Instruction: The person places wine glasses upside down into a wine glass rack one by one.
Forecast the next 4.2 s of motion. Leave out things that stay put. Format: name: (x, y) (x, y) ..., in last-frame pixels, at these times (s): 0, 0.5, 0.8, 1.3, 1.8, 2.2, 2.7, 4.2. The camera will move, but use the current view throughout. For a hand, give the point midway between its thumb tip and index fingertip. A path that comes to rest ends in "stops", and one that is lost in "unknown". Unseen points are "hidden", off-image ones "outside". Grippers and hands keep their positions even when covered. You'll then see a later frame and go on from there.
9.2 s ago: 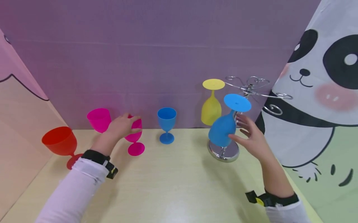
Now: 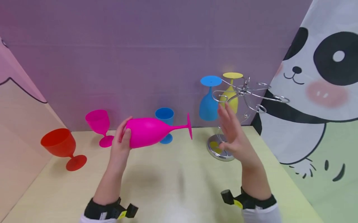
pink plastic wine glass: (152, 131) (159, 137) (160, 140) (169, 147) (177, 154) (177, 155) (181, 156) (182, 157)
left hand: (132, 122) (141, 132) (144, 134) (155, 140) (168, 147) (171, 150) (173, 153) (174, 153)
right hand: (223, 123) (207, 137) (202, 141) (196, 145) (191, 148) (189, 150) (186, 153) (185, 153)

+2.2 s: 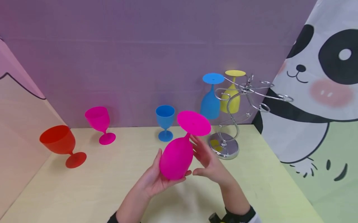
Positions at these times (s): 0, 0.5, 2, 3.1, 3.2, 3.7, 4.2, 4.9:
pink plastic wine glass: (178, 154) (183, 155) (183, 156) (184, 156) (184, 156) (187, 155) (208, 141) (226, 124)
right hand: (191, 150) (188, 152) (186, 152) (187, 152) (187, 152) (190, 150) (212, 139) (230, 121)

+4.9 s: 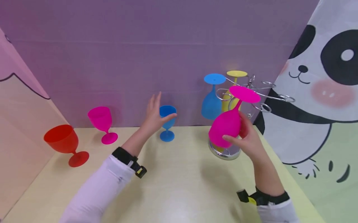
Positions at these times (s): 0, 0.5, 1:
pink plastic wine glass: (227, 125) (226, 120) (226, 116)
left hand: (169, 103) (177, 107) (180, 111)
right hand: (231, 121) (229, 116) (229, 113)

